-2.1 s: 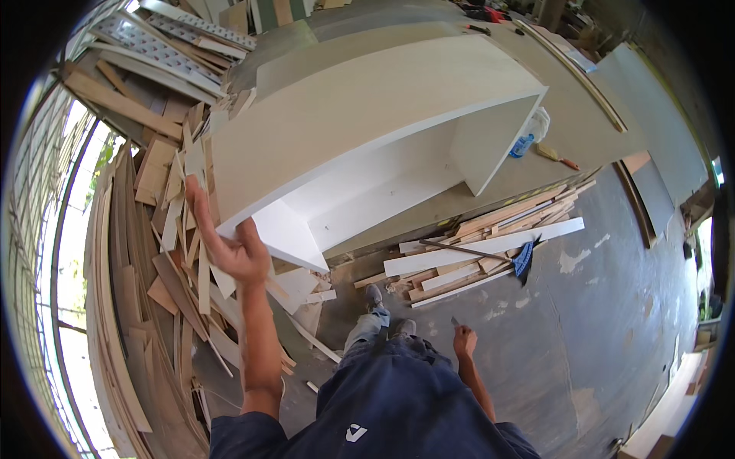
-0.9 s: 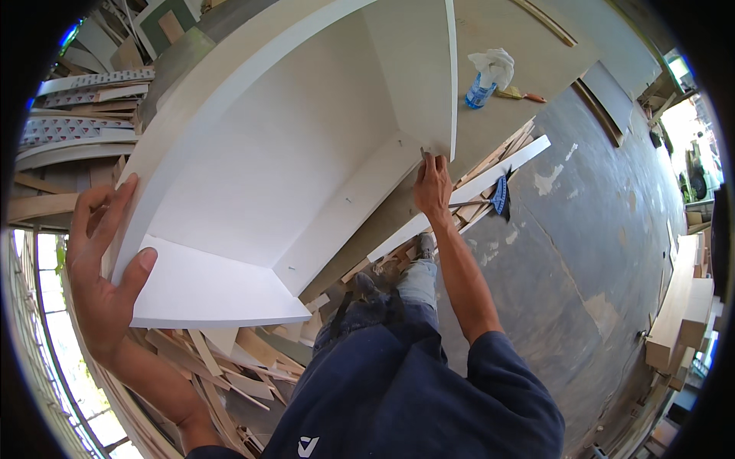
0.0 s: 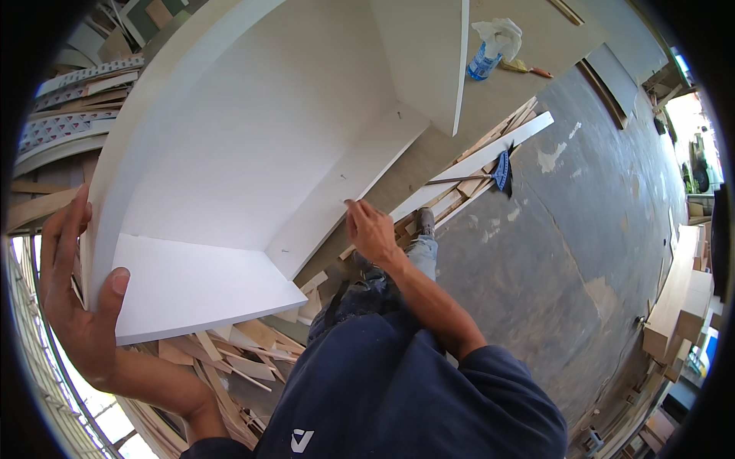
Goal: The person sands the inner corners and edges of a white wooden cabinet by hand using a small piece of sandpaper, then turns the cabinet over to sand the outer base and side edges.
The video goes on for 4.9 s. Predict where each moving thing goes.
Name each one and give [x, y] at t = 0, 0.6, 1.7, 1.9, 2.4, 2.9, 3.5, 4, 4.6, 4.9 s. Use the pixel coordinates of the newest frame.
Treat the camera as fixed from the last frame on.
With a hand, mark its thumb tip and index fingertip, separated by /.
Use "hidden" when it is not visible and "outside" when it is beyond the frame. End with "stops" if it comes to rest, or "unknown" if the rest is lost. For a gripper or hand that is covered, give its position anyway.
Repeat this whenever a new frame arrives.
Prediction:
small piece of sandpaper: [348, 203] [395, 183] [393, 187] [406, 186] [395, 186] [419, 173] [416, 154] [430, 127] [406, 155] [393, 164]
white wooden cabinet: [264, 155] [265, 150] [258, 162] [256, 160] [257, 161] [250, 161] [246, 159] [252, 156] [267, 147] [265, 150]
left hand: [115, 274]/[85, 202] [100, 262]/[82, 197] [97, 289]/[84, 218] [91, 278]/[77, 218] [93, 285]/[80, 222] [96, 285]/[86, 215] [105, 276]/[95, 202] [105, 259]/[93, 192] [101, 255]/[88, 193] [102, 255]/[92, 198]
right hand: [352, 216]/[350, 202] [380, 182]/[384, 183] [377, 188]/[388, 190] [386, 187]/[394, 188] [382, 181]/[391, 183] [416, 176]/[419, 173] [415, 159]/[418, 147] [429, 134]/[428, 123] [405, 161]/[406, 156] [391, 172]/[390, 164]

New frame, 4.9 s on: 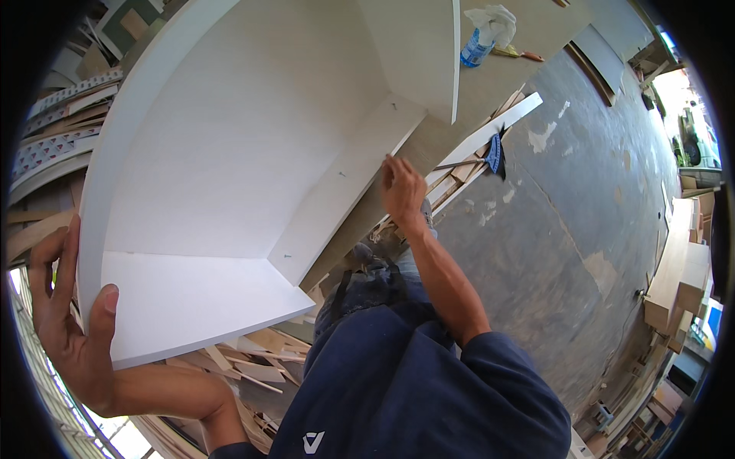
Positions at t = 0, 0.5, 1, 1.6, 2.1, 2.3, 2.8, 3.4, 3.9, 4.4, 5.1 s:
small piece of sandpaper: [388, 157] [379, 162] [362, 185] [389, 154] [360, 188] [368, 179] [385, 156] [370, 176] [355, 195] [329, 227] [339, 215]
white wooden cabinet: [257, 158] [257, 157] [257, 157] [257, 164] [259, 165] [265, 163] [257, 161] [258, 162] [255, 164] [248, 173] [249, 184]
left hand: [99, 295]/[79, 236] [101, 301]/[75, 235] [105, 312]/[79, 243] [121, 336]/[85, 257] [126, 343]/[89, 267] [127, 342]/[88, 262] [102, 307]/[81, 244] [95, 292]/[77, 233] [96, 292]/[78, 231] [106, 314]/[82, 247] [127, 328]/[99, 249]
right hand: [386, 166]/[385, 157] [378, 173]/[376, 165] [366, 188]/[366, 182] [390, 169]/[389, 164] [367, 201]/[364, 197] [378, 185]/[375, 178] [385, 162]/[384, 154] [370, 183]/[370, 177] [355, 204]/[354, 200] [338, 229]/[336, 224] [337, 224]/[339, 223]

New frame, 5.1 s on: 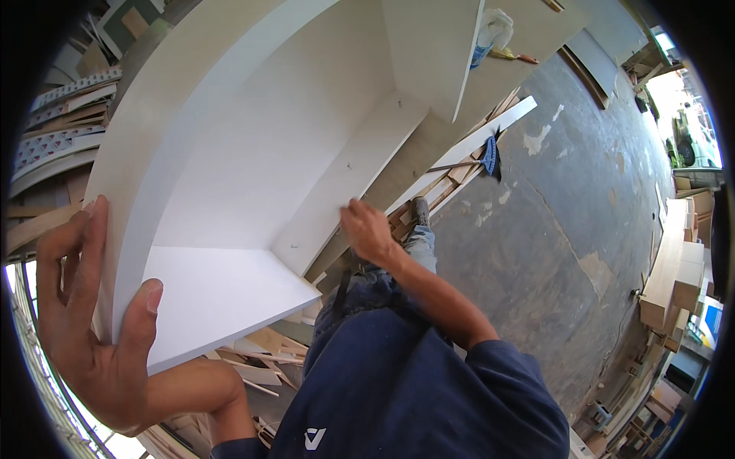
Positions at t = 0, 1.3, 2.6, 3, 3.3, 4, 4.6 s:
small piece of sandpaper: [343, 208] [353, 193] [389, 150] [425, 107] [367, 169] [409, 121] [375, 161]
white wooden cabinet: [276, 153] [271, 147] [285, 129] [291, 121] [284, 122] [294, 119] [294, 120]
left hand: [133, 297]/[113, 206] [126, 290]/[103, 205] [108, 273]/[84, 208] [107, 258]/[83, 196] [103, 273]/[78, 205] [116, 289]/[77, 211] [119, 301]/[85, 228]
right hand: [341, 217]/[343, 215] [356, 209]/[356, 208] [387, 159]/[386, 155] [422, 118]/[421, 113] [377, 173]/[373, 165] [406, 133]/[404, 126] [379, 167]/[378, 166]

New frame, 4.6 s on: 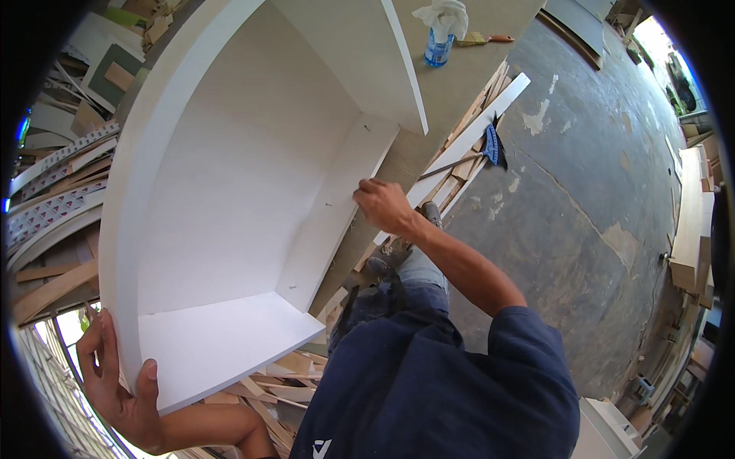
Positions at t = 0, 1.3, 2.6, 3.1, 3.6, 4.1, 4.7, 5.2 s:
small piece of sandpaper: [359, 187] [398, 124] [399, 122] [399, 121] [392, 134] [381, 150] [379, 151] [393, 129]
left hand: [144, 365]/[107, 317] [124, 345]/[97, 297] stops
right hand: [365, 193]/[363, 191] [402, 136]/[401, 125] [407, 137]/[401, 124] [401, 133]/[398, 126] [398, 142]/[396, 134] [386, 157]/[382, 150] [389, 159]/[383, 150] [393, 143]/[393, 139]

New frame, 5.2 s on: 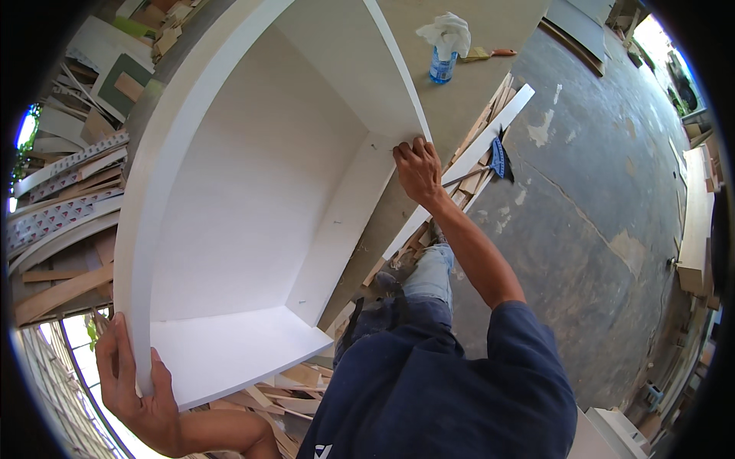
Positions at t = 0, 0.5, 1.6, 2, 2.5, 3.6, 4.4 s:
small piece of sandpaper: [399, 148] [375, 195] [394, 153] [395, 156] [367, 212] [389, 162] [391, 157]
white wooden cabinet: [262, 203] [259, 206] [258, 206] [256, 206] [257, 207] [251, 212] [250, 214]
right hand: [399, 162]/[399, 157] [382, 203]/[378, 197] [399, 164]/[396, 157] [395, 176]/[393, 170] [372, 222]/[371, 217] [398, 171]/[396, 163] [397, 173]/[394, 163]

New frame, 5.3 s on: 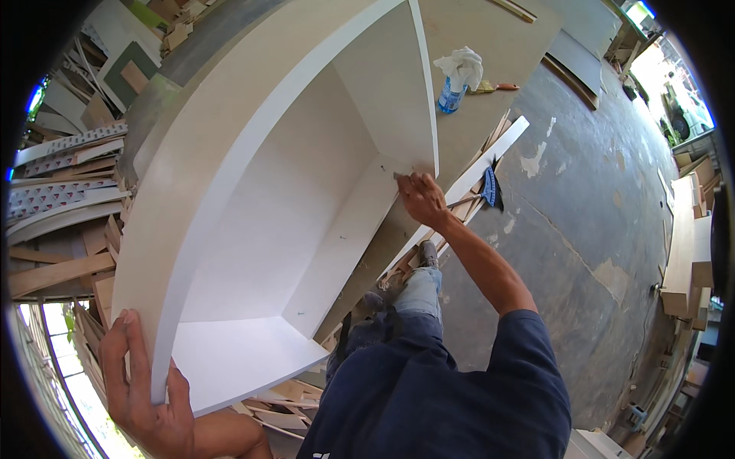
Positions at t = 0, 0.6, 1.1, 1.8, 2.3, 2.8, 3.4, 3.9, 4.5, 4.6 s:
small piece of sandpaper: [399, 177] [406, 166] [406, 165] [405, 170] [375, 217] [343, 270] [372, 227] [330, 298] [310, 331] [326, 304]
white wooden cabinet: [273, 215] [273, 215] [269, 216] [268, 225] [258, 240] [245, 259] [233, 287] [223, 314] [237, 298] [235, 297]
left hand: [149, 368]/[131, 312] [148, 370]/[133, 313] [153, 371]/[134, 315] [157, 369]/[137, 311] [164, 379]/[137, 314] [166, 373]/[141, 312] [143, 373]/[131, 302] [149, 377]/[134, 303] [145, 369]/[132, 298] [144, 367]/[130, 295]
right hand: [405, 189]/[403, 180] [408, 185]/[406, 174] [414, 183]/[413, 173] [408, 175]/[408, 165] [376, 229]/[370, 221] [354, 269]/[347, 262] [375, 237]/[371, 226] [343, 311]/[331, 294] [331, 339]/[312, 330] [338, 326]/[321, 314]

